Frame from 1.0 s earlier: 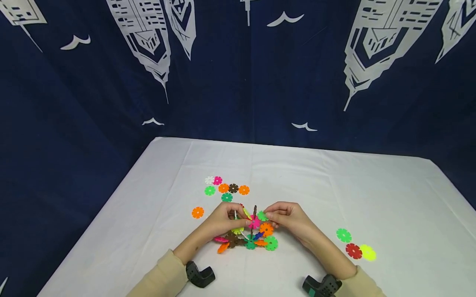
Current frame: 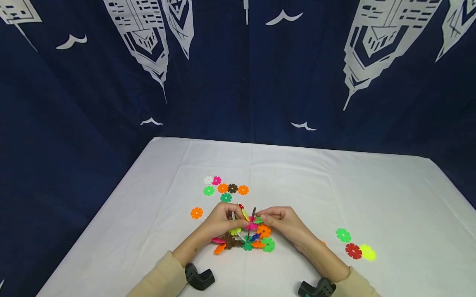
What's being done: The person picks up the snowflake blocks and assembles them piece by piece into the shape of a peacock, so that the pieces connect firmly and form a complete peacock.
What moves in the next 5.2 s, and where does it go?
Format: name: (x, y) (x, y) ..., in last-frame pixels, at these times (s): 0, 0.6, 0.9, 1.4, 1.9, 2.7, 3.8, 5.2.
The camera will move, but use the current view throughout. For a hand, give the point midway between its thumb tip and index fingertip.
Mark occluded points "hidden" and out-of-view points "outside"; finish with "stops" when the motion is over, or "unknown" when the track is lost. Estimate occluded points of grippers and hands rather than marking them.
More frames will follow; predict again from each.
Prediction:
multicolored snowflake block peacock assembly: (244, 233) (246, 233) (245, 232) (246, 233) (247, 233) (253, 234) (255, 240) (255, 241)
light green snowflake block: (259, 219) (261, 217) (259, 215) (257, 215) (257, 216) (261, 218) (275, 241) (273, 242)
orange snowflake block: (321, 248) (321, 248) (321, 248) (321, 246) (320, 245) (313, 242) (292, 241) (276, 250)
left hand: (251, 224) (252, 219) (251, 210) (254, 214) (254, 231) (259, 240) (262, 251) (266, 254)
right hand: (263, 216) (314, 210) (335, 220) (324, 247) (322, 245) (314, 241) (296, 239) (283, 251)

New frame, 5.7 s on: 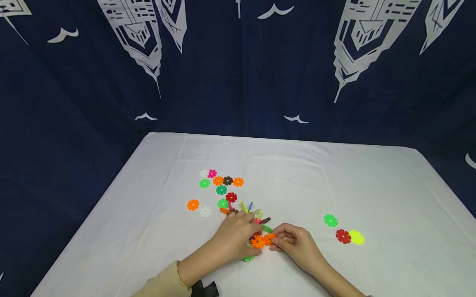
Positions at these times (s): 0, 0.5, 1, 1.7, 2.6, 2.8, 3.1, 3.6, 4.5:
multicolored snowflake block peacock assembly: (250, 229) (249, 229) (249, 229) (249, 228) (248, 228) (248, 229) (249, 228) (254, 218) (248, 216)
light green snowflake block: (267, 229) (266, 230) (265, 230) (265, 230) (264, 232) (264, 231) (264, 227) (269, 213) (261, 207)
orange snowflake block: (270, 239) (269, 241) (266, 241) (266, 240) (264, 240) (263, 240) (266, 234) (272, 218) (265, 211)
light green snowflake block: (330, 220) (330, 220) (330, 220) (330, 220) (330, 220) (330, 220) (330, 220) (331, 219) (313, 221)
left hand: (266, 244) (264, 243) (264, 244) (255, 237) (252, 239) (253, 238) (254, 237) (262, 226) (258, 228)
right hand: (276, 240) (274, 239) (273, 242) (272, 240) (271, 243) (270, 242) (274, 235) (331, 215) (317, 223)

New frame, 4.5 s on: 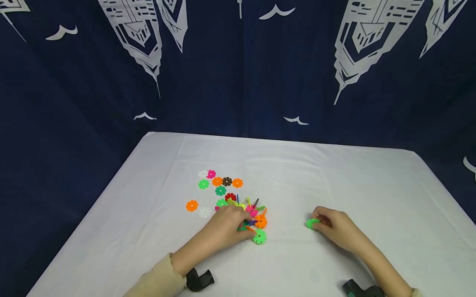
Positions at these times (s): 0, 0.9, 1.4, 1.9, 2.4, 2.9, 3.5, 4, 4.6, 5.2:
light green snowflake block: (312, 223) (273, 219) (272, 218) (271, 219) (269, 223) (268, 224) (264, 225) (263, 224) (264, 225) (267, 222)
neon yellow snowflake block: (356, 240) (356, 240) (356, 240) (356, 240) (356, 240) (356, 240) (356, 240) (356, 240) (356, 241) (351, 224)
left hand: (257, 229) (259, 222) (258, 220) (258, 219) (258, 225) (259, 230) (259, 229) (258, 228) (248, 231) (253, 232)
right hand: (316, 224) (280, 219) (278, 220) (274, 224) (273, 226) (272, 229) (269, 229) (274, 225) (357, 243) (354, 226)

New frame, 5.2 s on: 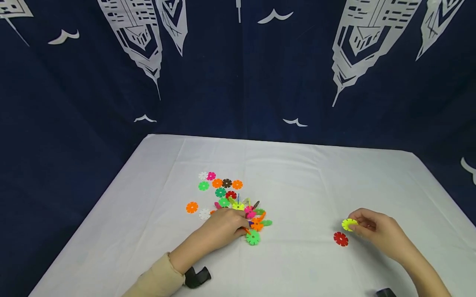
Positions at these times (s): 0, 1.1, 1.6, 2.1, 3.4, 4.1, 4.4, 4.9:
light green snowflake block: (267, 223) (270, 217) (270, 216) (268, 217) (261, 221) (262, 220) (263, 219) (268, 212)
neon yellow snowflake block: (350, 224) (278, 225) (271, 223) (267, 223) (260, 226) (261, 229) (262, 227) (270, 220)
red snowflake block: (341, 238) (341, 238) (341, 238) (341, 238) (341, 238) (341, 238) (341, 238) (311, 231)
left hand: (252, 233) (259, 220) (259, 220) (261, 221) (260, 230) (247, 235) (252, 232) (261, 230)
right hand: (353, 227) (282, 225) (278, 226) (275, 227) (265, 231) (297, 222) (343, 236) (316, 229)

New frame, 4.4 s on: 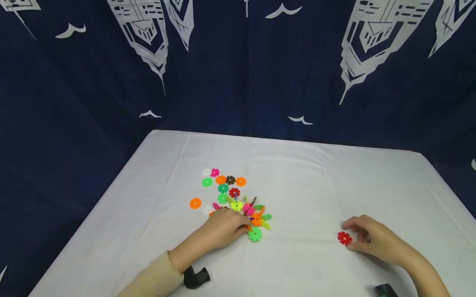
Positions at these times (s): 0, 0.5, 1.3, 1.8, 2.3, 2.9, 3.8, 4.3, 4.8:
neon yellow snowflake block: (266, 225) (273, 218) stops
red snowflake block: (344, 238) (316, 231) (278, 227) (277, 229) (275, 228) stops
white snowflake block: (207, 210) (207, 210) (207, 210) (207, 210) (207, 210) (207, 210) (209, 209) (209, 207) (236, 208)
left hand: (255, 230) (265, 228) (265, 230) (266, 230) (264, 229) (263, 227) (215, 211) (215, 206) (238, 206)
right hand: (347, 237) (320, 229) (285, 229) (284, 230) (280, 231) (277, 229) stops

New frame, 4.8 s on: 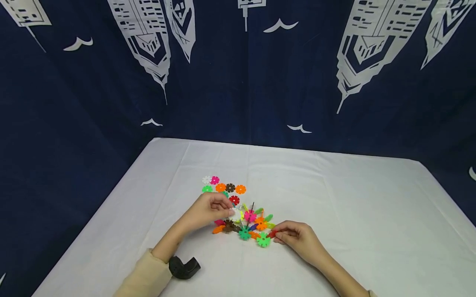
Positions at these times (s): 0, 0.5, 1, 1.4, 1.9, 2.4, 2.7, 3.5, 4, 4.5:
light green snowflake block: (269, 218) (269, 217) (268, 219) (274, 226) (274, 225) (270, 225) (267, 226) stops
neon yellow snowflake block: (271, 225) (270, 225) (271, 226) (272, 234) hidden hidden hidden (261, 228) stops
red snowflake block: (272, 234) (272, 234) (271, 238) (268, 245) (270, 243) (266, 244) (260, 239) (258, 237) stops
white snowflake block: (235, 214) (258, 237) (250, 254) (247, 248) (255, 265) (244, 252) (251, 258) (251, 248) stops
left hand: (238, 213) (260, 237) (258, 250) (258, 244) (257, 255) (248, 252) (253, 258) (256, 247) stops
right hand: (278, 234) (279, 234) (277, 240) (277, 247) (271, 244) (260, 241) (256, 237) (256, 238) stops

